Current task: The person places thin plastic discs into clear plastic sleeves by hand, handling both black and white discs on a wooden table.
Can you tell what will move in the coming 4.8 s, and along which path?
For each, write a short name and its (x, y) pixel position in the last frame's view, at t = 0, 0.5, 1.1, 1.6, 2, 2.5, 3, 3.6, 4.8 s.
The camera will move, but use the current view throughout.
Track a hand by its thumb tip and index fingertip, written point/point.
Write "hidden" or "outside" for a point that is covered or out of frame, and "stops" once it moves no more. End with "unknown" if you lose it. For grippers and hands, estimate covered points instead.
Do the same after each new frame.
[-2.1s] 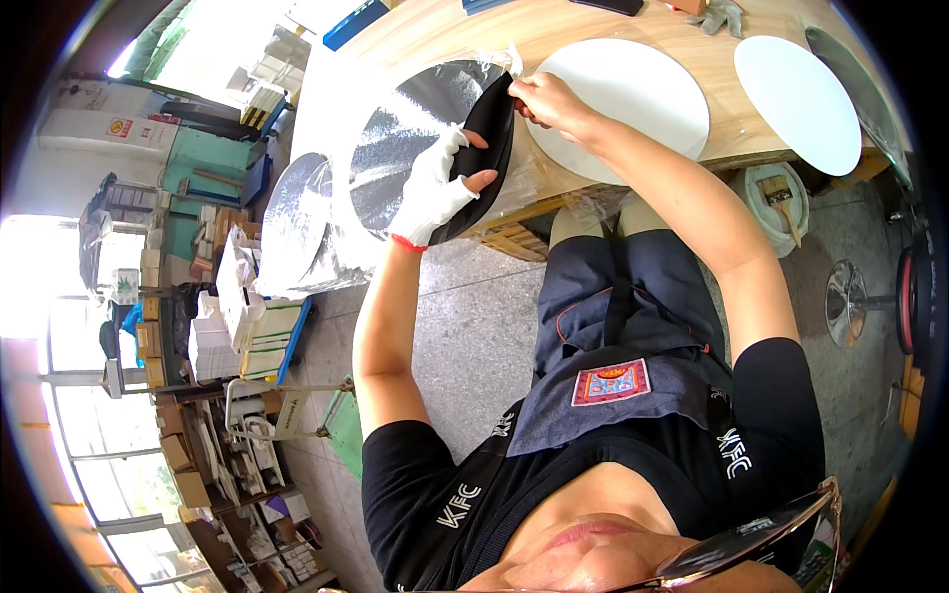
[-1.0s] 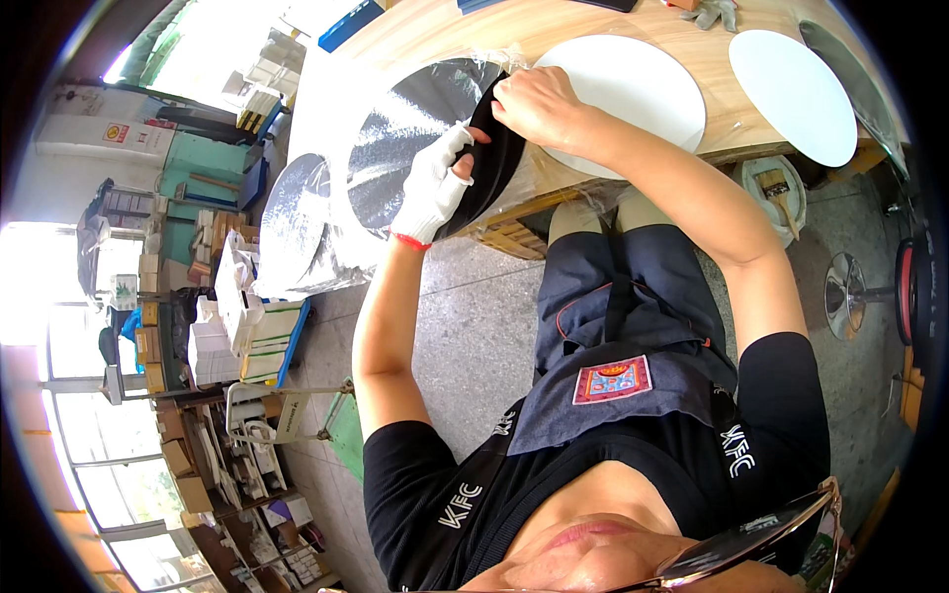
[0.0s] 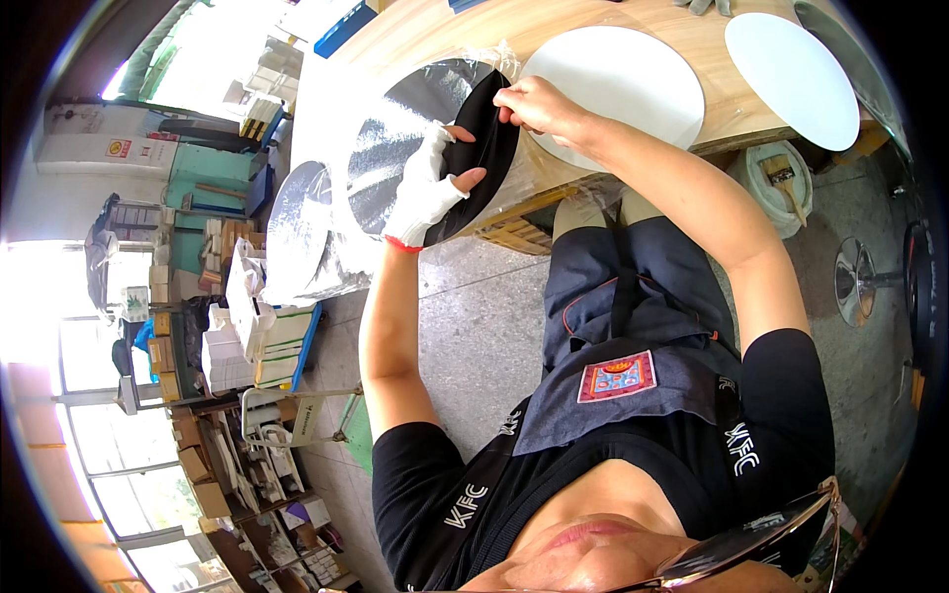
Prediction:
black plastic disc: (439, 145) (437, 145) (436, 147) (432, 146) (434, 143) (477, 141) (586, 143) (765, 85) (747, 273)
clear plastic bag of black discs: (412, 147) (412, 145) (411, 147) (410, 149) (412, 148) (411, 149) (403, 142) (434, 141) (434, 141)
left hand: (481, 174)/(466, 141) (469, 161)/(473, 142) (479, 173)/(469, 144) (480, 166)/(473, 124) (481, 211)/(459, 158) (451, 221)/(431, 184) (436, 229)/(404, 188) (684, 197)/(676, 162) (617, 194)/(619, 178)
right hand: (492, 97)/(501, 123) (490, 94)/(506, 120) (490, 95)/(501, 118) (478, 100)/(501, 130) (497, 118)/(499, 124) (565, 75)/(564, 78) (654, 28)/(624, 21) (867, 139)/(850, 115) (846, 256)/(827, 233)

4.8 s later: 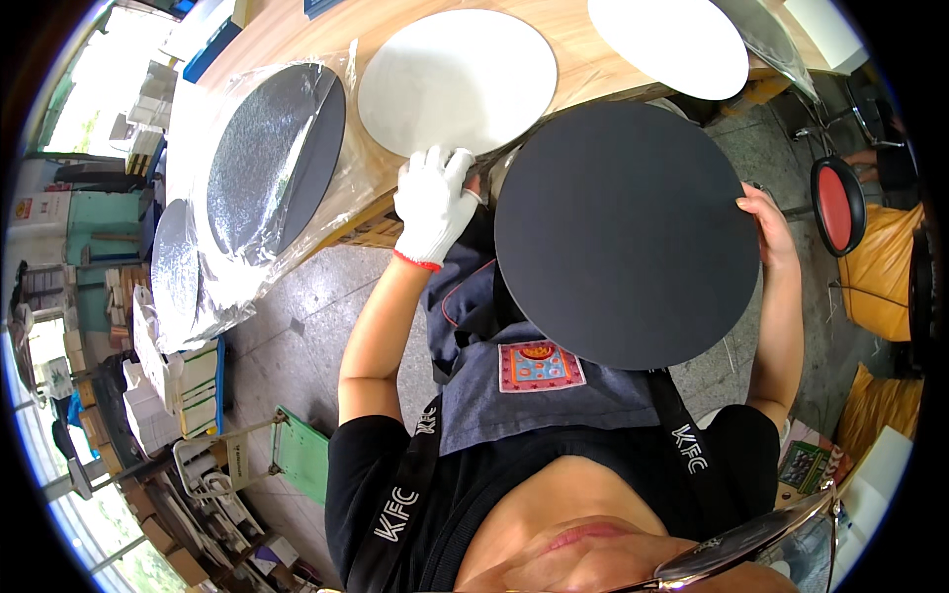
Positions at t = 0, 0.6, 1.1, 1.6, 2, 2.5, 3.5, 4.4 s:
black plastic disc: (626, 234) (614, 171) (601, 199) (696, 118) (692, 125) (639, 200) (610, 184) (649, 218)
left hand: (469, 179)/(468, 162) (457, 160)/(452, 156) (452, 151)/(443, 153) (503, 126)/(516, 117) (554, 133)/(568, 123) (517, 127)/(527, 111) (451, 178)/(458, 154) (461, 157)/(463, 142)
right hand: (740, 201)/(714, 181) (734, 159)/(714, 139) (727, 188)/(706, 168) (786, 184)/(774, 168) (779, 195)/(768, 179) (745, 190)/(722, 171) (727, 179)/(706, 162) (763, 192)/(738, 174)

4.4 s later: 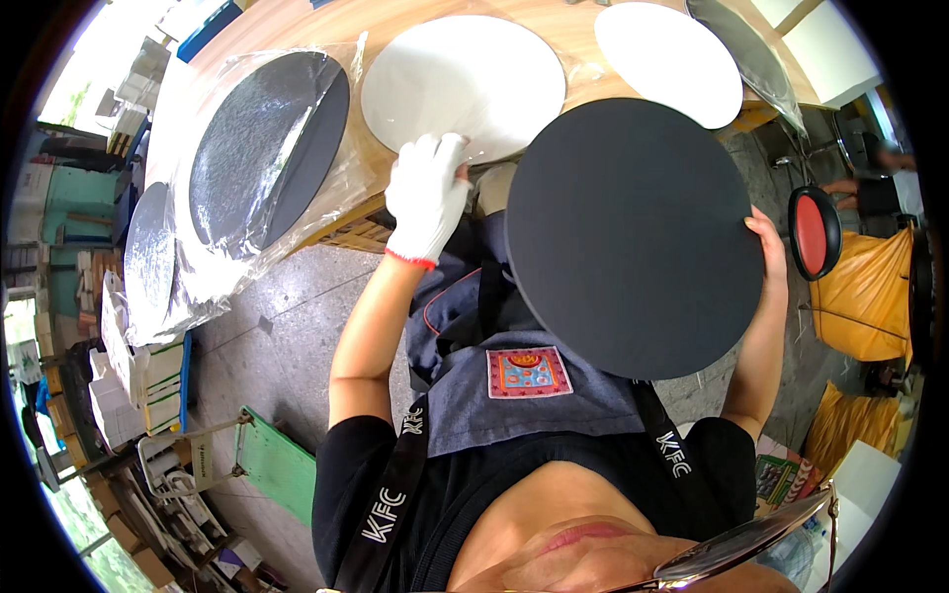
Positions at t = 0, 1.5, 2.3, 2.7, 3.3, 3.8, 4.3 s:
black plastic disc: (635, 237) (574, 257) (533, 174) (546, 175) (529, 174) (526, 162) (533, 186)
left hand: (458, 163)/(463, 149) (480, 84)/(471, 81) (439, 192)/(450, 175) (427, 203)/(423, 198) (466, 193)/(462, 183) (458, 216)/(460, 204) (468, 227)/(469, 213)
right hand: (748, 220)/(725, 201) (691, 226)/(666, 212) (621, 230)/(614, 212) (643, 231)/(637, 218) (614, 239)/(612, 216) (591, 239)/(595, 213) (590, 270)/(592, 249)

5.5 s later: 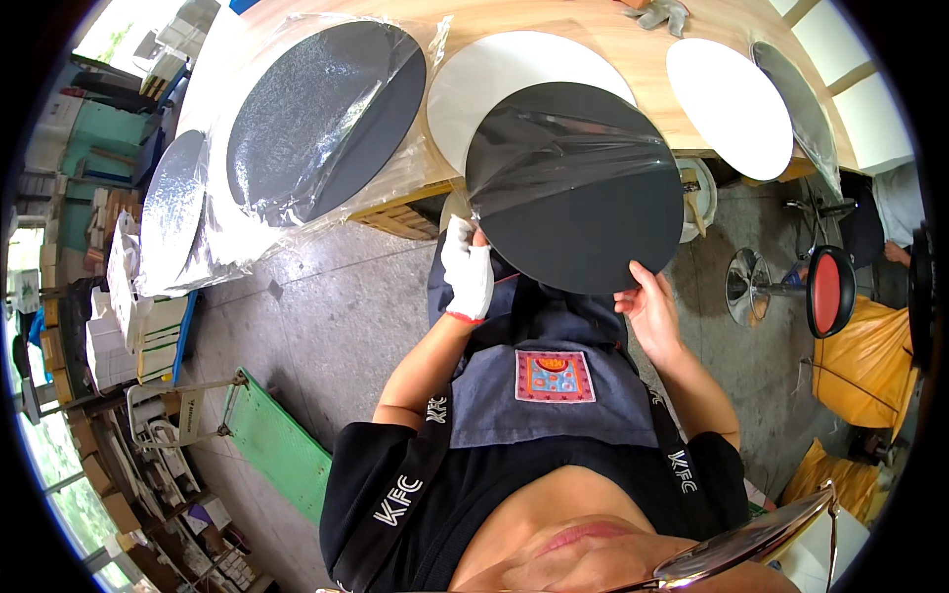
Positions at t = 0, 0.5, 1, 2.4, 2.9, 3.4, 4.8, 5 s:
black plastic disc: (574, 187) (542, 146) (553, 113) (553, 113) (562, 91) (554, 98) (556, 110) (557, 112)
clear sleeve with white disc: (526, 110) (534, 145) (547, 118) (568, 96) (561, 97) (553, 103) (554, 115) (562, 114)
left hand: (485, 228)/(487, 228) (529, 271)/(525, 265) (516, 220)/(511, 220) (472, 191)/(485, 154) (504, 128)/(536, 113) (514, 117)/(531, 99) (500, 119)/(521, 106) (501, 119)/(522, 107)
right hand: (631, 266)/(627, 262) (591, 222)/(587, 238) (602, 206)/(582, 200) (641, 157)/(640, 138) (534, 178)/(529, 167) (511, 174)/(517, 164) (619, 183)/(600, 165) (636, 186)/(633, 181)

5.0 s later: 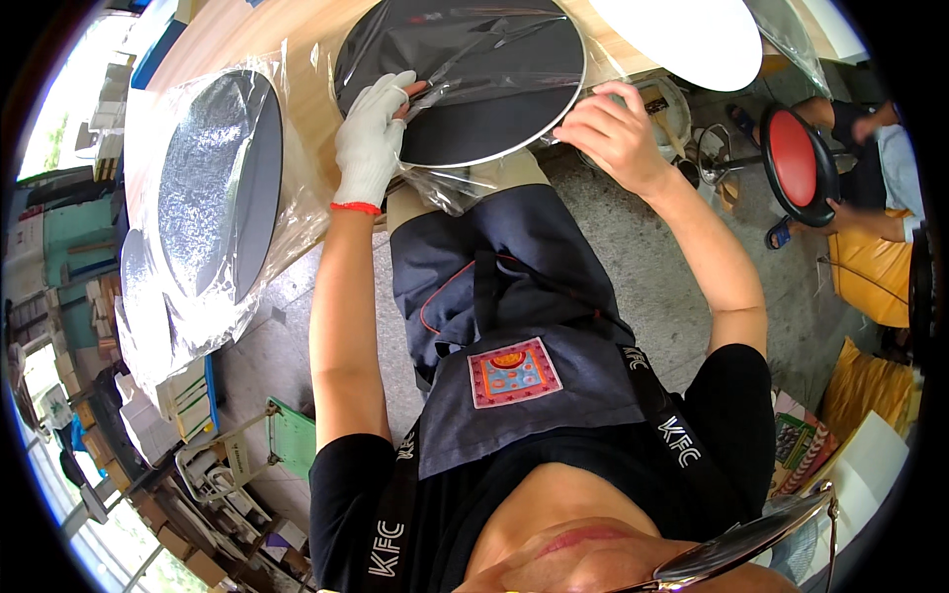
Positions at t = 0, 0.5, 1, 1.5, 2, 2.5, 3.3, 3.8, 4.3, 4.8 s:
black plastic disc: (458, 79) (461, 80) (459, 73) (461, 70) (459, 72) (478, 74) (456, 66) (460, 71) (450, 80) (450, 80)
left hand: (399, 110)/(417, 88) (417, 114)/(409, 70) (482, 157)/(508, 113) (482, 164)/(507, 122) (483, 167)/(502, 125) (458, 223)/(487, 198) (485, 218)/(494, 198) (415, 238)/(423, 248) (419, 210)/(429, 183) (412, 236)/(410, 225)
right hand: (570, 138)/(564, 134) (579, 155)/(577, 141) (529, 181)/(525, 175) (606, 130)/(611, 106) (595, 152)/(597, 149) (532, 154)/(526, 118) (500, 159)/(466, 124) (427, 108)/(401, 79) (577, 162)/(539, 113) (591, 132)/(595, 124)

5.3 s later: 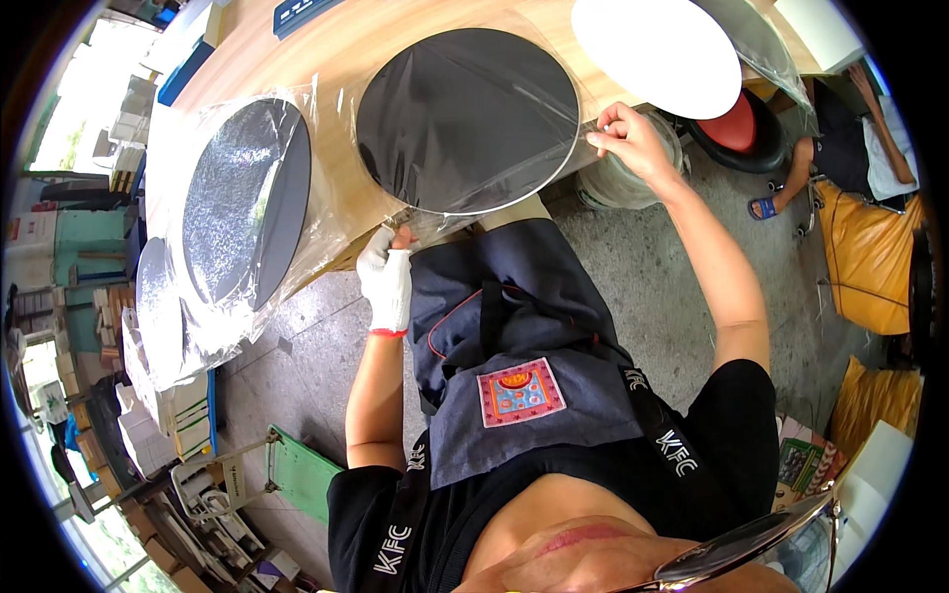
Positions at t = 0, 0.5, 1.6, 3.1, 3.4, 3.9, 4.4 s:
black plastic disc: (467, 120) (466, 125) outside (731, 17) stops
clear plastic bag of black discs: (245, 205) (245, 205) (245, 205) (238, 214) (240, 210) (232, 204) (165, 80)
clear sleeve with white disc: (467, 125) (467, 129) outside (736, 24) stops
white plastic disc: (657, 52) (657, 52) (657, 52) (556, 66) (528, 121) (531, 113) (621, 81)
left hand: (403, 227)/(411, 244) (383, 247)/(376, 243) (454, 225)/(451, 186) (282, 277)/(253, 253) (306, 257)/(274, 222) (274, 242)/(270, 215) (73, 179)/(76, 159)
right hand: (589, 135)/(596, 130) (640, 135)/(631, 137) outside (659, 79)/(649, 66) (653, 110)/(637, 88) (648, 116)/(634, 97) (708, 150)/(698, 125)

